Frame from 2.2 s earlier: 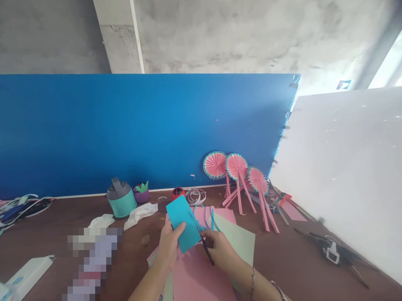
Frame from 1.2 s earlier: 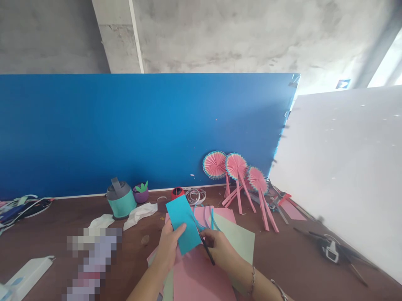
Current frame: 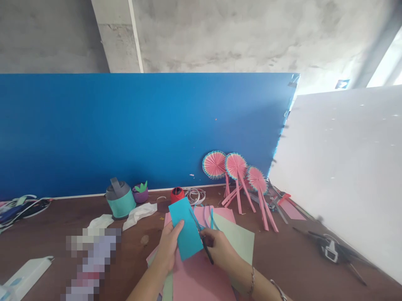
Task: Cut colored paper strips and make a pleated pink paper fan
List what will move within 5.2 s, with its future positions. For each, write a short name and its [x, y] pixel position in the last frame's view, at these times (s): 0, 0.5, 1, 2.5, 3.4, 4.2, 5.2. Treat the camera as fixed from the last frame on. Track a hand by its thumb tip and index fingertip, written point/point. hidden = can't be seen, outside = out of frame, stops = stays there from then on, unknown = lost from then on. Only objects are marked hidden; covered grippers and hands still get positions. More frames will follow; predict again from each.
blue paper sheet: [186, 228] [187, 231] [188, 232] [193, 239] [191, 237] [152, 224] [152, 224]
black-handled scissors: [202, 237] [203, 237] [203, 237] [206, 234] [207, 233] [229, 220] [228, 222]
bunch of thin blue paper strips: [212, 220] [212, 220] [212, 220] [212, 220] [212, 220] [212, 220] [203, 204]
pink paper sheet: [200, 274] [200, 274] [200, 274] [200, 274] [200, 274] [202, 264] [202, 266]
left hand: [186, 220]/[188, 220] [189, 221]/[191, 224] [190, 222]/[193, 226] [194, 227]/[197, 232] [193, 227]/[195, 230] [192, 245]/[190, 224] [210, 300]/[205, 256]
right hand: [203, 248]/[198, 245] [201, 247]/[198, 243] [200, 246]/[198, 243] [202, 241]/[199, 240] [205, 240]/[204, 236] [228, 222]/[231, 212] [208, 221]/[202, 213]

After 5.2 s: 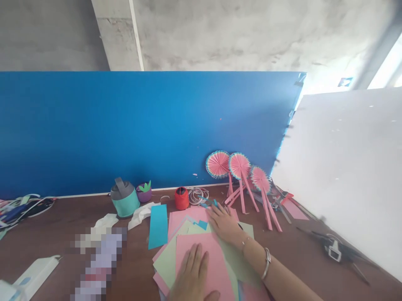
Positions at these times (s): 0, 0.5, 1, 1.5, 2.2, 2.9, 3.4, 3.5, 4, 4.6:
black-handled scissors: [232, 223] [232, 224] [227, 225] [230, 216] [241, 204] [236, 214] [228, 220] [228, 219] [232, 217] [220, 226]
pale green paper sheet: [237, 255] [237, 255] [237, 255] [242, 249] [225, 191] [197, 217] [162, 244] [160, 243] [194, 215] [181, 200]
bunch of thin blue paper strips: [211, 207] [226, 209] stops
pink paper sheet: [207, 266] [205, 271] [200, 261] stops
left hand: [216, 299]/[210, 255] [189, 238]/[190, 221] [182, 233]/[184, 221] [217, 226]/[217, 221] [196, 187]/[194, 178] [179, 209]/[178, 205] [185, 219]/[186, 211] [185, 218]/[185, 210] [191, 224]/[192, 219] [170, 210]/[170, 205]
right hand: [213, 222]/[207, 213] [197, 235]/[193, 231] [226, 219]/[225, 213] [238, 222]/[233, 214] [241, 208]/[239, 198] [229, 214]/[229, 209] [217, 224]/[220, 217] [218, 223]/[221, 217] [221, 217]/[225, 216] [211, 231]/[210, 228]

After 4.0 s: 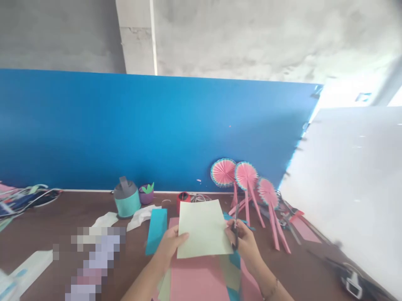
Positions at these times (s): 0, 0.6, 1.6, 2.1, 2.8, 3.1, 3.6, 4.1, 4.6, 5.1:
black-handled scissors: [236, 230] [222, 238] stops
pale green paper sheet: [203, 229] [186, 209] [193, 212] stops
left hand: [191, 232]/[192, 226] [170, 215]/[171, 210] [173, 218]/[175, 212] stops
right hand: [224, 229]/[228, 228] [212, 242]/[211, 238] [209, 245]/[209, 243] [209, 245]/[210, 243] [210, 245]/[210, 243] [209, 245]/[210, 243] [210, 245]/[211, 244] [210, 244]/[211, 244] [212, 244]/[213, 246] [211, 243]/[215, 247]

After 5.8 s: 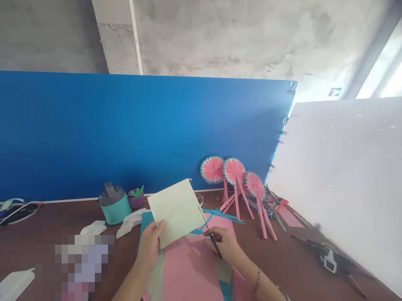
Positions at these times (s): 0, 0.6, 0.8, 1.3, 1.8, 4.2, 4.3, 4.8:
black-handled scissors: [211, 235] [212, 234] [212, 234] [212, 234] [212, 233] [215, 229] [215, 229] [216, 226]
pale green paper sheet: [177, 212] [180, 215] [181, 215] [181, 216] [181, 216] [189, 223] [190, 224] [192, 227]
left hand: [166, 220]/[168, 214] [168, 222]/[171, 216] [169, 222]/[172, 216] [170, 222]/[173, 217] [170, 223]/[173, 218] [177, 227]/[180, 225] stops
right hand: [204, 240]/[204, 238] [203, 240]/[204, 236] [203, 239]/[204, 236] [205, 237]/[207, 238] [204, 238]/[205, 237] [212, 237]/[209, 234] stops

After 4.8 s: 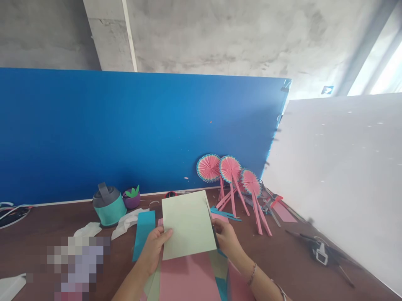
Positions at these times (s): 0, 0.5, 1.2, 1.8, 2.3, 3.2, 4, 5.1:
black-handled scissors: [212, 224] [212, 223] [214, 224] [216, 224] [212, 225] [206, 235] stops
pale green paper sheet: [188, 226] [188, 226] [190, 228] [191, 232] [175, 214] [170, 211] stops
left hand: [175, 228]/[178, 225] [175, 229]/[179, 226] [177, 230]/[181, 227] [179, 232]/[183, 229] [165, 221]/[167, 215] stops
right hand: [209, 233]/[205, 229] [209, 233]/[205, 229] [212, 232]/[206, 228] [212, 230]/[206, 224] [204, 231]/[205, 230] [200, 244]/[201, 242] stops

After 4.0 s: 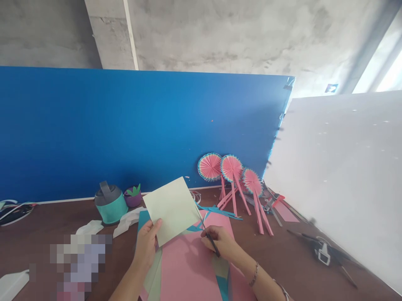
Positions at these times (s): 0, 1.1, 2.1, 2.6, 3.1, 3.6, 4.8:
pale green paper sheet: [171, 210] [172, 210] [172, 210] [172, 211] [174, 212] [179, 214] [183, 219]
left hand: [163, 219]/[165, 214] [163, 220]/[165, 215] [164, 219]/[165, 215] [164, 219]/[166, 215] [164, 220]/[166, 214] [167, 221]/[170, 215] [172, 224]/[175, 219]
right hand: [201, 242]/[202, 240] [202, 242]/[202, 241] [204, 240]/[203, 241] [201, 239]/[204, 242] [202, 240]/[203, 239] [202, 236]/[204, 236] [211, 241]/[204, 233]

